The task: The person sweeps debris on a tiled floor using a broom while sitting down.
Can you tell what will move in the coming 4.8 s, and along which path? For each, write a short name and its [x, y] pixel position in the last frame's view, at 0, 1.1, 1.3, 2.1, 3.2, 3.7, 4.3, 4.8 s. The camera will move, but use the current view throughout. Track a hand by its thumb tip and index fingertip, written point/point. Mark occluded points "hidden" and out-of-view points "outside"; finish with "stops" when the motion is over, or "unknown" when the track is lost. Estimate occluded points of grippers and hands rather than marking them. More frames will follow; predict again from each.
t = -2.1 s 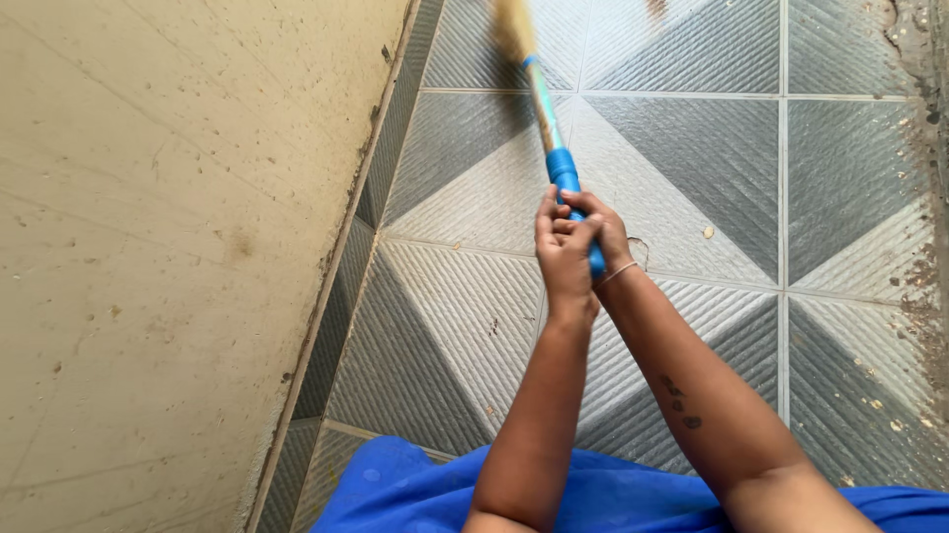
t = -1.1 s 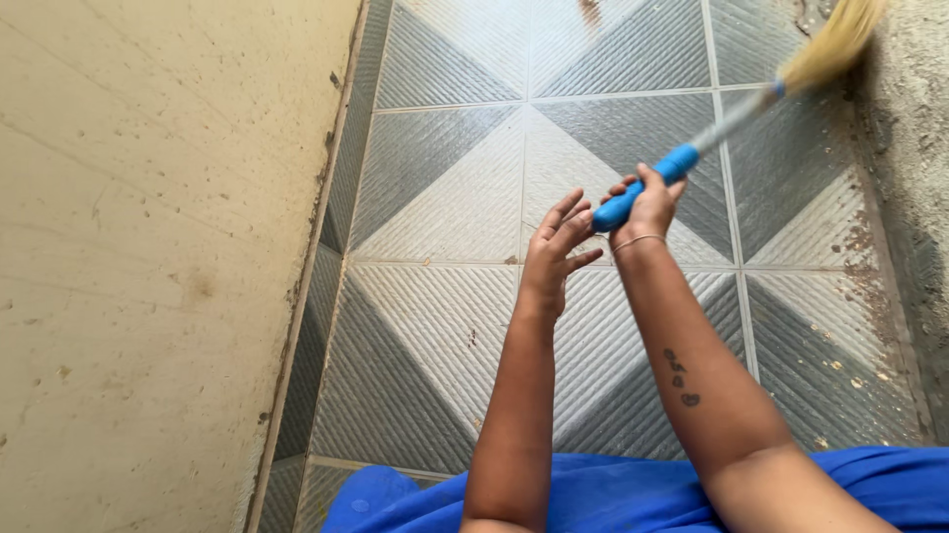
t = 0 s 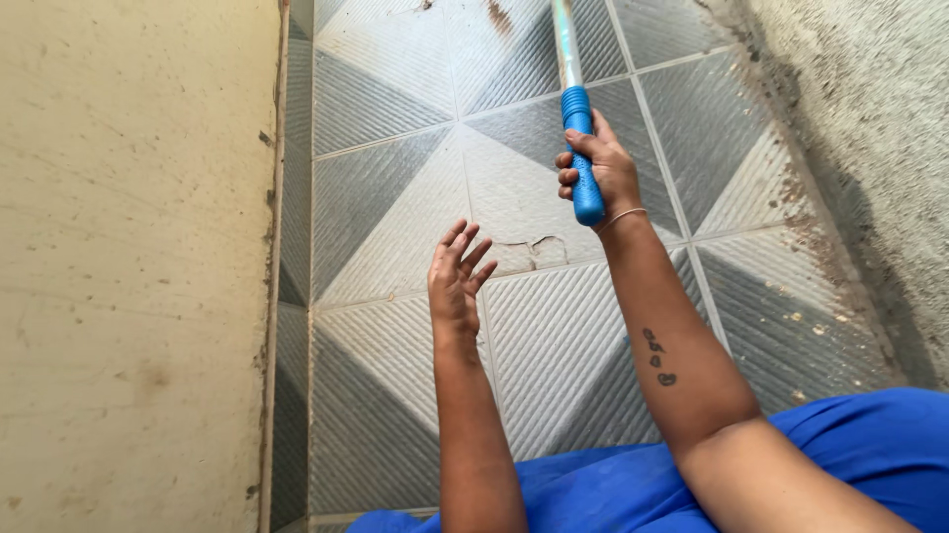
grass broom with blue handle: [566, 44] [480, 110] [484, 149] [481, 100] [393, 182] [360, 207] [357, 210] [365, 129]
left hand: [460, 238]/[462, 221] [402, 254]/[406, 241] [417, 253]/[426, 240] [413, 253]/[417, 241] [395, 262]/[396, 252] [397, 263]/[401, 251] [388, 262]/[392, 248] [399, 262]/[402, 247]
right hand: [569, 138]/[583, 108] [473, 207]/[492, 180] [437, 258]/[476, 228] [456, 222]/[487, 188] [456, 218]/[456, 230] [443, 231]/[438, 242] [444, 240]/[439, 248] [453, 220]/[452, 229]

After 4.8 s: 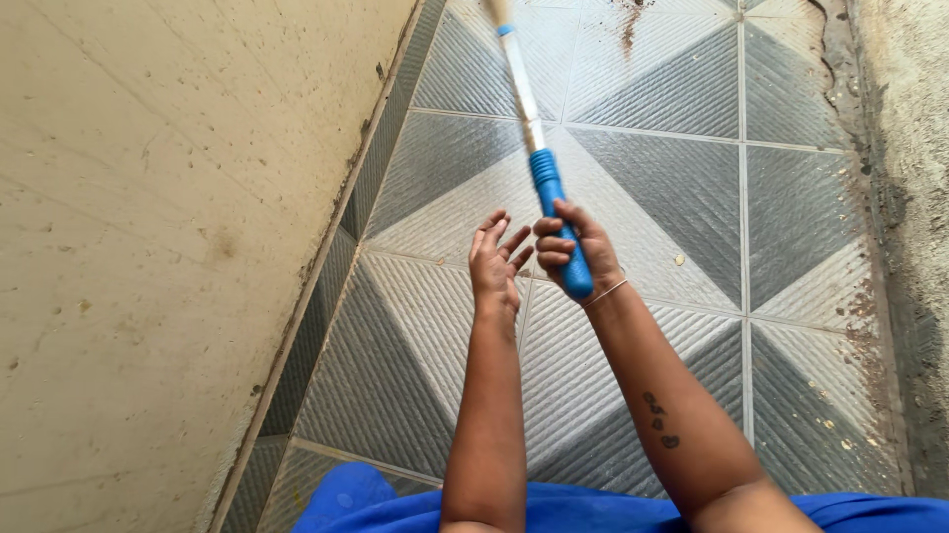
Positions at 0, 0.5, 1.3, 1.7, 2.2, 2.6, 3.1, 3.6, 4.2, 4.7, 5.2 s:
grass broom with blue handle: [523, 90] [530, 116] [477, 116] [540, 133] [508, 161] [479, 142] [521, 116] [513, 144] [520, 152] [491, 172] [704, 102]
left hand: [499, 224]/[502, 212] [485, 225]/[490, 214] [517, 213]/[502, 204] [528, 231]/[515, 210] [539, 230]/[521, 217] [525, 225]/[520, 213] [524, 222]/[522, 202] [521, 227]/[519, 207] [524, 228]/[514, 210] [522, 232]/[502, 218] [554, 217]/[555, 190]
right hand: [568, 202]/[561, 211] [564, 197]/[564, 209] [527, 229]/[522, 209] [527, 237]/[542, 208] [535, 236]/[531, 223] [525, 232]/[517, 215] [526, 228]/[534, 197] [522, 229]/[521, 213] [524, 235]/[523, 217] [523, 237]/[519, 240] [588, 211]/[641, 190]

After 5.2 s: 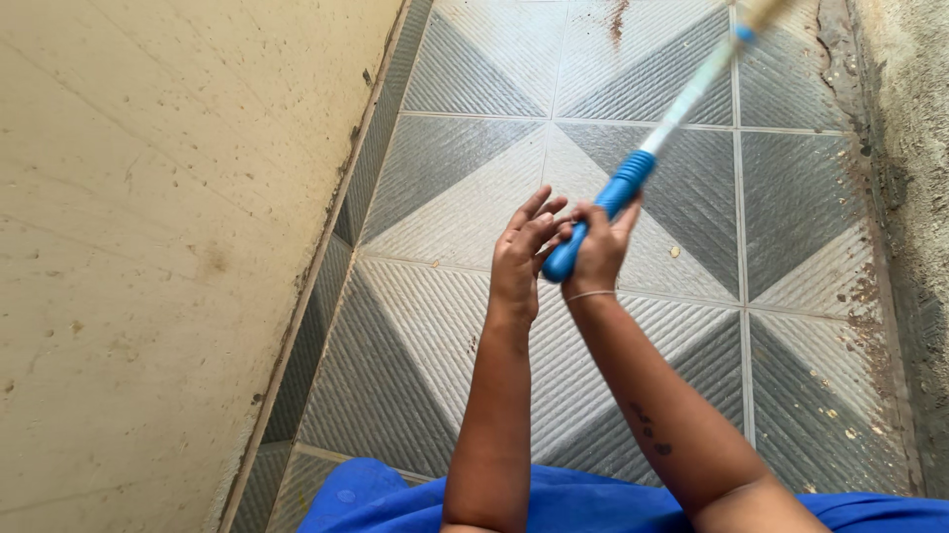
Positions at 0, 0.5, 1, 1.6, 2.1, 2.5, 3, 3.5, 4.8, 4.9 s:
grass broom with blue handle: [695, 92] [612, 152] [753, 150] [630, 83] [739, 143] [670, 66] [719, 154] [706, 41] [732, 158] [681, 151]
left hand: [545, 216]/[546, 188] [536, 216]/[537, 190] [539, 221]/[544, 198] [539, 217]/[541, 194] [552, 219]/[555, 199] [565, 222]/[569, 203] [565, 224]/[567, 204] [559, 218]/[560, 199] [571, 221]/[571, 203] [576, 220]/[576, 202]
right hand: [581, 209]/[635, 184] [568, 225]/[574, 227] [678, 181]/[679, 188] [618, 183]/[621, 185] [660, 187]/[662, 194] [666, 168]/[666, 176] [638, 198]/[642, 205] [699, 154]/[677, 136] [663, 191]/[661, 194] [621, 202]/[616, 203]

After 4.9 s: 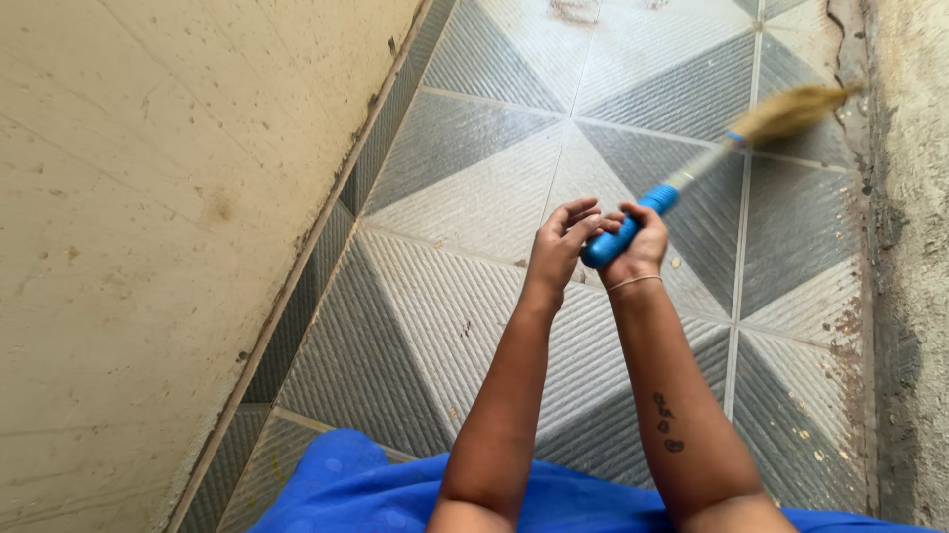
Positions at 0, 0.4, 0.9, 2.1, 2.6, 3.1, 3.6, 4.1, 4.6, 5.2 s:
grass broom with blue handle: [703, 163] [709, 73] [716, 172] [707, 80] [729, 140] [817, 69] [778, 77] [817, 107] [831, 136] [802, 153]
left hand: [592, 217]/[592, 199] [602, 216]/[602, 199] [595, 218]/[595, 202] [616, 221]/[613, 201] [604, 226]/[602, 210] [639, 243]/[640, 227] [673, 263]/[671, 248] [704, 196]/[687, 189] [763, 148]/[740, 140] [676, 117]/[670, 118]
right hand: [635, 207]/[630, 207] [717, 170]/[695, 160] [639, 208]/[640, 215] [696, 168]/[684, 159] [663, 193]/[665, 194] [741, 166]/[740, 170] [727, 175]/[723, 178] [721, 176]/[723, 175] [732, 199]/[769, 191] [726, 223]/[756, 206]

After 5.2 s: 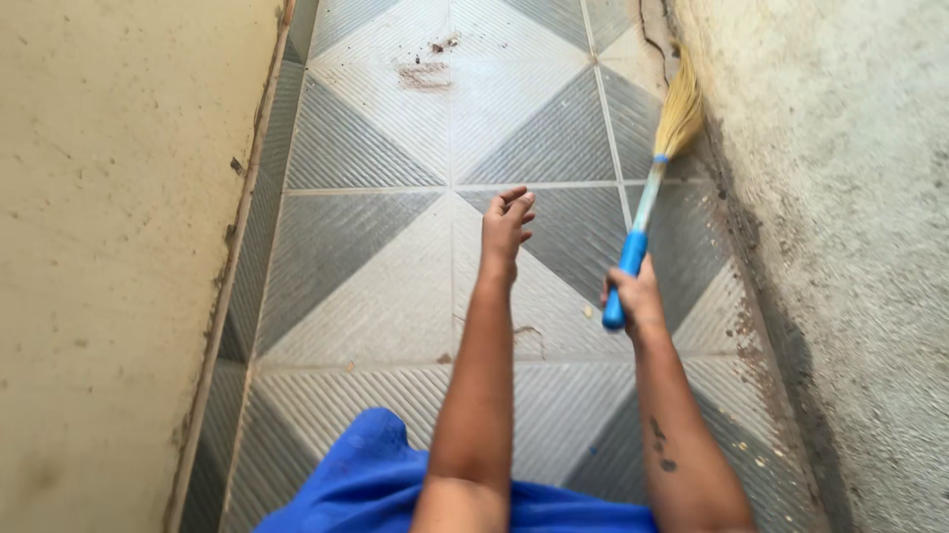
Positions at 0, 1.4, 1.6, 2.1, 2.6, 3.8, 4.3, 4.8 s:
grass broom with blue handle: [649, 195] [417, 151] [435, 144] [424, 151] [432, 68] [437, 111] [445, 140] [414, 153]
left hand: [529, 197]/[526, 191] [457, 196]/[440, 196] [460, 227]/[445, 232] [496, 205]/[471, 210] [495, 143]/[495, 159] [485, 187]/[475, 186] [484, 193]/[483, 191] [480, 187]/[454, 192]
right hand: [605, 273]/[627, 247] [464, 213]/[453, 206] [466, 206]/[457, 204] [476, 207]/[470, 212] [497, 160]/[486, 159] [489, 196]/[475, 175] [486, 204]/[478, 185] [486, 191]/[470, 178]

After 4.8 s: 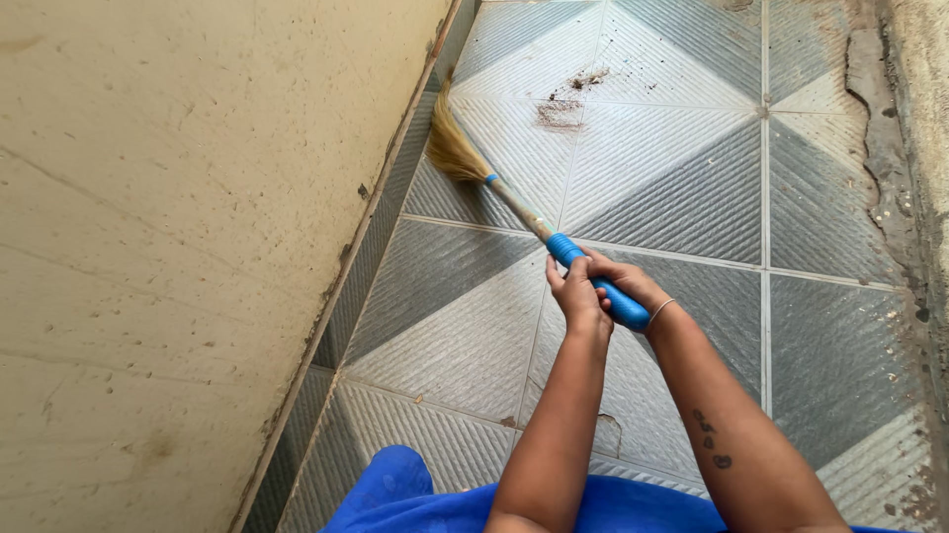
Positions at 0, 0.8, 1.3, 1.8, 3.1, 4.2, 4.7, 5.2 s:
grass broom with blue handle: [520, 207] [543, 196] [590, 157] [562, 209] [530, 203] [565, 156] [558, 176] [566, 250]
left hand: [582, 258]/[552, 252] [604, 259]/[568, 249] [630, 253]/[599, 230] [625, 269]/[602, 264] [621, 252]/[570, 247] [606, 258]/[572, 231] [595, 262]/[565, 244] [584, 258]/[536, 251]
right hand: [587, 265]/[573, 243] [607, 270]/[592, 242] [631, 263]/[624, 226] [624, 285]/[612, 261] [610, 263]/[595, 256] [599, 264]/[595, 233] [595, 272]/[589, 247] [646, 343]/[650, 311]

